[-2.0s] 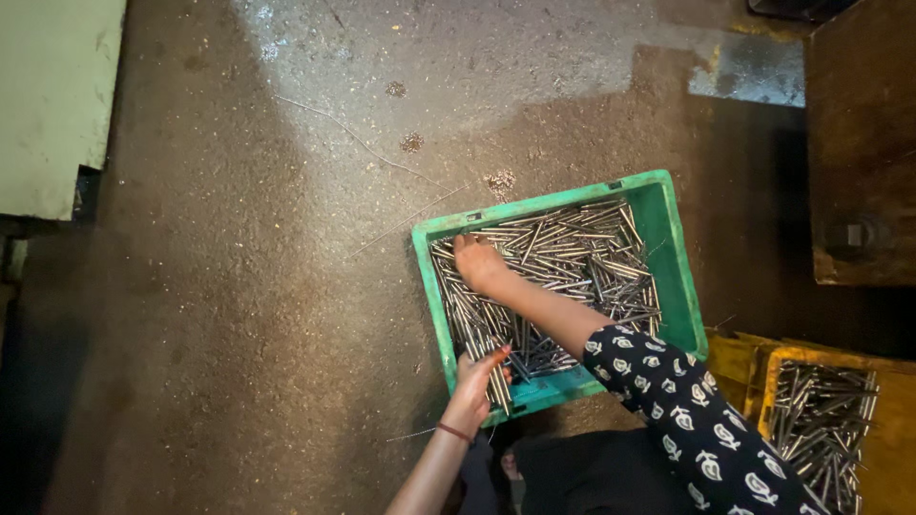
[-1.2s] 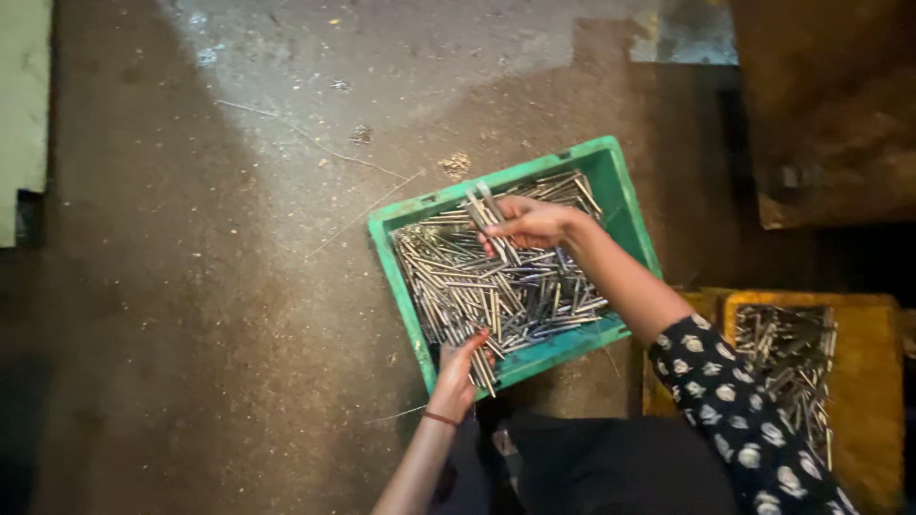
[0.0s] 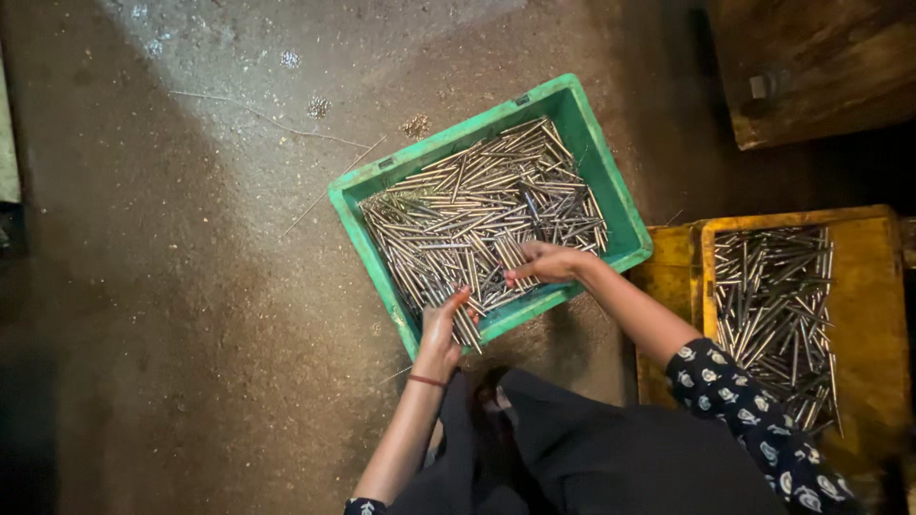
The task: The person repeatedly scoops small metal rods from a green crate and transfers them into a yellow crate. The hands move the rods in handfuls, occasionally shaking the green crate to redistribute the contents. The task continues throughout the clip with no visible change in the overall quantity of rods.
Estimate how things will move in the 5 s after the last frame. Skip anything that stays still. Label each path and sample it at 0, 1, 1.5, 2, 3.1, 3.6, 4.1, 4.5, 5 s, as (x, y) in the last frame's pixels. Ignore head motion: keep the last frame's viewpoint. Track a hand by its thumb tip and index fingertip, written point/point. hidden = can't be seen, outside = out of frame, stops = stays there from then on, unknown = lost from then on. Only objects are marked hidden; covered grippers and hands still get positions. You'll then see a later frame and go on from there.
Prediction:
bundle of metal rods: (459, 320) (458, 309) (477, 329) (438, 307) (368, 331) (376, 329) (386, 339) (386, 351) (397, 352)
left hand: (469, 291)/(469, 292) (455, 284)/(457, 283) (476, 301)/(485, 302) (428, 284)/(439, 280) (358, 317)/(350, 304) (365, 314)/(357, 302) (377, 325)/(370, 312) (376, 335)/(369, 324) (390, 335)/(381, 323)
right hand: (502, 282)/(502, 279) (459, 279)/(443, 269) (449, 278)/(440, 293) (446, 312)/(431, 282) (449, 258)/(434, 240) (475, 252)/(473, 246) (410, 206)/(426, 205) (416, 230)/(412, 213) (434, 266)/(432, 256)

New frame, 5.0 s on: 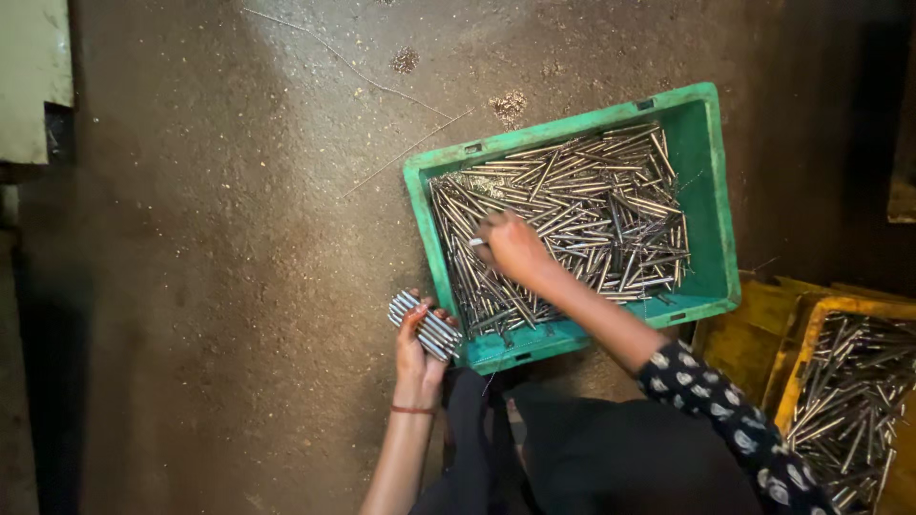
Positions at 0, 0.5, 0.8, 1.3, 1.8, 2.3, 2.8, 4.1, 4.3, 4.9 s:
bundle of metal rods: (425, 326) (422, 327) (421, 329) (423, 325) (426, 321) (420, 326) (423, 324) (430, 319) (432, 318) (434, 309)
handful of metal rods: (484, 240) (500, 227) (510, 218) (529, 203) (548, 302) (486, 197) (541, 180) (534, 262) (529, 256) (594, 248)
left hand: (422, 309)/(413, 292) (418, 310)/(410, 293) (416, 310)/(410, 296) (420, 311)/(412, 291) (422, 304)/(416, 285) (412, 310)/(407, 292) (417, 307)/(412, 289) (425, 301)/(420, 285) (428, 301)/(424, 285) (429, 291)/(427, 276)
right hand: (481, 248)/(481, 237) (487, 201)/(477, 186) (468, 207)/(472, 200) (532, 167)/(519, 177) (541, 310)/(530, 311) (483, 205)/(484, 189) (524, 174)/(520, 183) (518, 273)/(550, 275) (514, 268)/(538, 262) (587, 232)/(573, 237)

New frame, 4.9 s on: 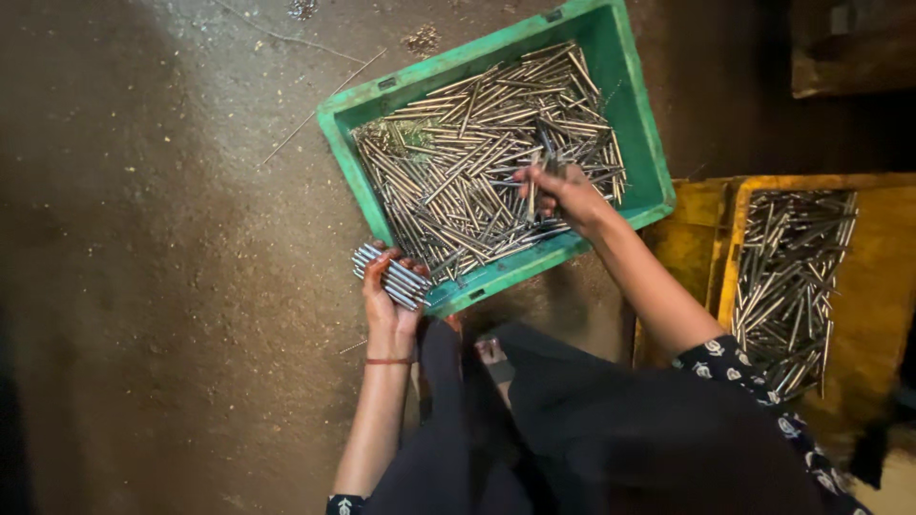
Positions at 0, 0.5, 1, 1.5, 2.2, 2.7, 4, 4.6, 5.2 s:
bundle of metal rods: (392, 276) (398, 272) (400, 283) (399, 283) (398, 279) (400, 281) (586, 216) (744, 281) hidden
handful of metal rods: (538, 186) (532, 207) (487, 198) (508, 180) (549, 187) (528, 224) hidden hidden hidden
left hand: (383, 258)/(379, 244) (390, 254)/(386, 239) (391, 262)/(388, 248) (391, 265)/(387, 251) (390, 259)/(387, 245) (392, 261)/(389, 245) (603, 240)/(570, 195) (629, 225)/(617, 195) (432, 213)/(437, 201)
right hand: (529, 170)/(517, 179) (512, 195)/(509, 203) (476, 209)/(501, 201) (490, 192)/(507, 185) (547, 150)/(533, 163) (508, 236)/(516, 213) (619, 214)/(578, 204) (752, 276)/(763, 297) (806, 384)/(809, 388)

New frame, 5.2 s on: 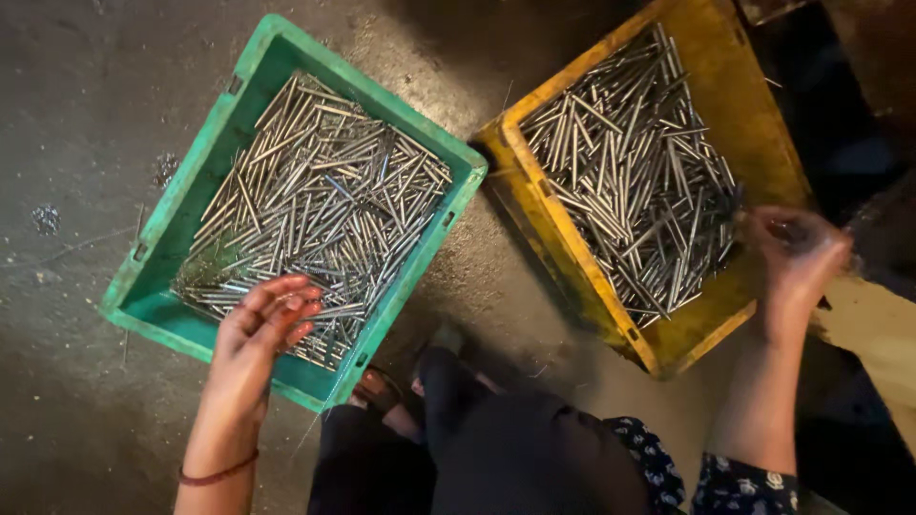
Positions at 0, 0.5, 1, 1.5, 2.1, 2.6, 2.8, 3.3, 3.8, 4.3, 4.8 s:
small bundle of metal rods: hidden hidden hidden (378, 169) (395, 276) (375, 316) (366, 314) (365, 317) (357, 317) (339, 330) (345, 338)
handful of metal rods: hidden hidden hidden hidden hidden hidden hidden hidden (361, 166) (333, 260) (371, 217)
left hand: (297, 305)/(302, 285) (268, 303)/(275, 291) (279, 302)/(287, 290) (318, 284)/(326, 273) (319, 286)/(332, 272) (334, 298)/(354, 295) (322, 304)/(349, 301) (318, 306)/(349, 303) (322, 297)/(339, 301) (306, 313)/(321, 316) (308, 318)/(325, 321)
right hand: (753, 215)/(759, 215) (357, 220)/(334, 195) (377, 209)/(360, 205) (361, 201)/(371, 174) (385, 283)/(398, 285) (364, 278)/(368, 277) (380, 222)/(362, 223) (359, 203)/(332, 200) (350, 168)/(339, 167) (339, 260)/(331, 241) (355, 202)/(360, 213)

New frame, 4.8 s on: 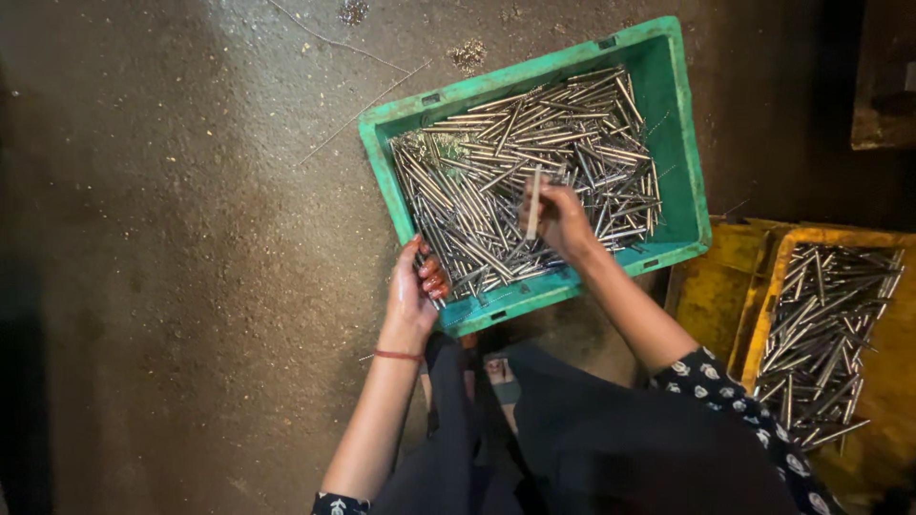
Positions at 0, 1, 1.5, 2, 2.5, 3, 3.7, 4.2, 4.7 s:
small bundle of metal rods: (428, 278) (453, 266) (449, 272) (449, 275) (452, 274) (456, 279) (453, 278) (454, 280) (449, 285)
handful of metal rods: hidden hidden hidden hidden hidden (599, 184) (629, 148) (581, 228) (590, 207)
left hand: (413, 238)/(423, 251) (448, 229)/(453, 238) (455, 240)/(452, 265) (454, 243)/(450, 269) (456, 245)/(459, 256) (460, 244)/(463, 253) (454, 244)/(459, 250) (456, 246)/(460, 252) (451, 249)/(454, 256)
right hand: (534, 183)/(527, 194) (478, 268)/(480, 261) (504, 171)/(497, 167) (489, 186)/(494, 177) (482, 187)/(479, 179) (616, 151)/(607, 163) (628, 133)/(618, 142) (569, 230)/(590, 237) (579, 215)/(605, 217)

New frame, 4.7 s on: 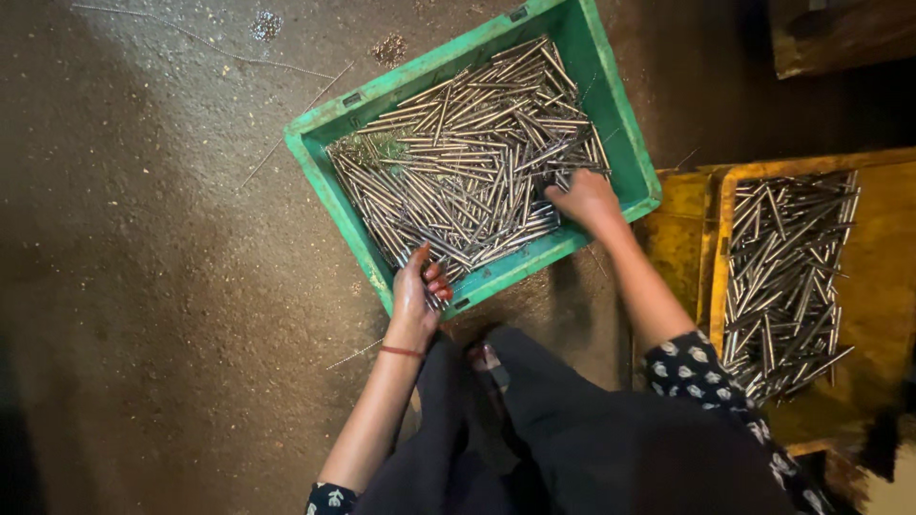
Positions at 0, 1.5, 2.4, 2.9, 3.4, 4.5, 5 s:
small bundle of metal rods: (426, 283) (433, 278) (407, 272) (414, 272) (403, 276) (407, 281) (423, 280)
handful of metal rods: (555, 183) (494, 218) hidden hidden hidden hidden hidden
handful of metal rods: hidden hidden hidden hidden (553, 210) (534, 209) (501, 194)
left hand: (422, 248)/(426, 254) (431, 240)/(440, 249) (419, 243)/(404, 248) (428, 246)/(418, 250) (416, 252)/(406, 257) (421, 254)/(412, 259) (435, 255)/(428, 262)
right hand: (546, 193)/(573, 191) (489, 242)/(499, 229) (565, 226)/(568, 200) (565, 222)/(567, 198) (558, 221)/(556, 222) (547, 236)/(535, 233) (485, 207)/(509, 205)

